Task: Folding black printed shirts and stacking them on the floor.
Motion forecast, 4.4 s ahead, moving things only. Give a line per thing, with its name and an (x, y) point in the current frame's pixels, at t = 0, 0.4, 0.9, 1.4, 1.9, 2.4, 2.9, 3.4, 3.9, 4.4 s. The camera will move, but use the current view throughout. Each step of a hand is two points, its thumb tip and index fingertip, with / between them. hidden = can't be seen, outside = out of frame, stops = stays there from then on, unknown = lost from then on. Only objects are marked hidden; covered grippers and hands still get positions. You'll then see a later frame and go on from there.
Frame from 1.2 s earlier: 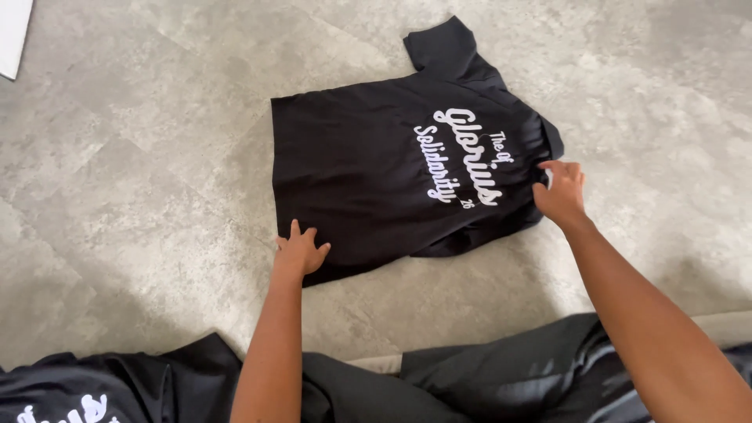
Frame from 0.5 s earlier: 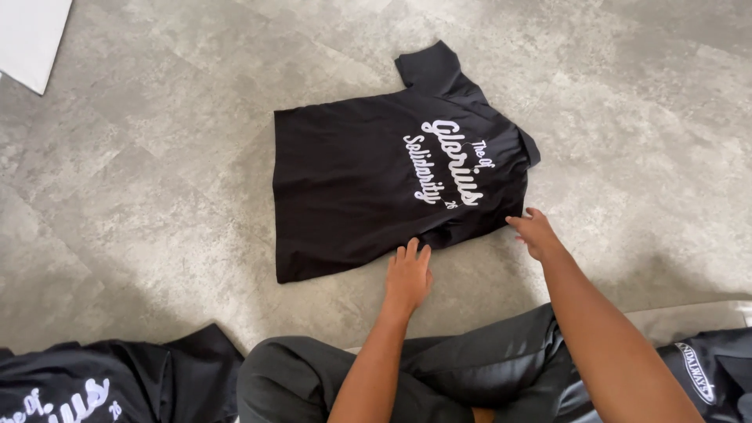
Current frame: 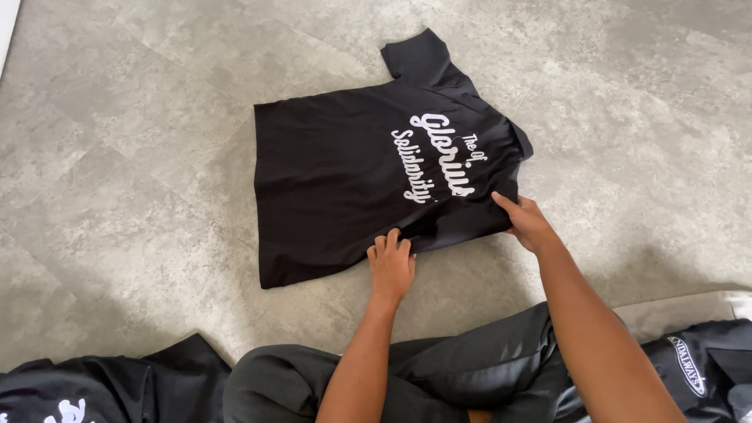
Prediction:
left hand: (412, 257)/(406, 248) (465, 311)/(456, 290) (433, 292)/(418, 289) (274, 263)/(247, 267) (262, 274)/(259, 285) (269, 296)/(261, 288) (291, 232)/(274, 226) (304, 203)/(288, 193) (311, 244)/(297, 219) (286, 276)/(274, 237)
right hand: (490, 192)/(497, 196) (488, 214)/(502, 186) (519, 250)/(533, 250) (496, 211)/(500, 203) (477, 217)/(483, 198) (468, 222)/(471, 203) (461, 199)/(470, 179) (441, 179)/(448, 160) (454, 193)/(463, 172) (488, 194)/(499, 178)

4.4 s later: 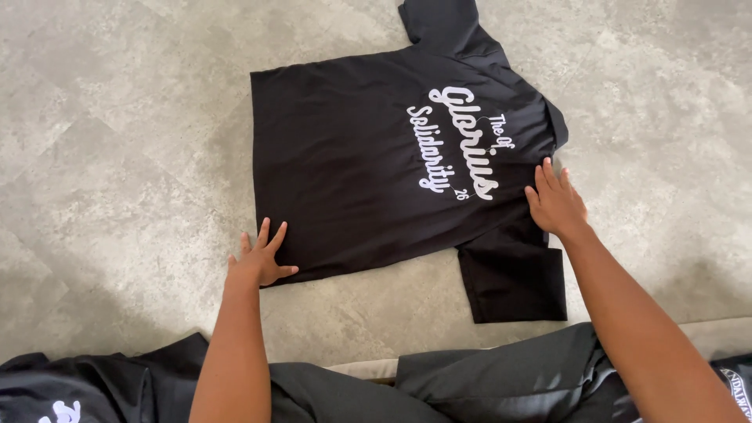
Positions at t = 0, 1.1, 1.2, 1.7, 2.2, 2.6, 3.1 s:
black polo shirt with white lettering: (402, 160) (404, 168) (403, 169) (406, 173) stops
left hand: (296, 271)/(283, 226) (479, 311)/(491, 306) (483, 321)/(493, 317) (485, 316)/(487, 313) (449, 256)/(447, 249) (440, 241)/(427, 235) (427, 248)/(424, 249)
right hand: (526, 188)/(539, 169) (561, 265)/(543, 252) (562, 281)/(542, 265) (579, 293)/(541, 267) (541, 307)/(517, 246) (512, 260)/(491, 240) (509, 236)/(494, 233)

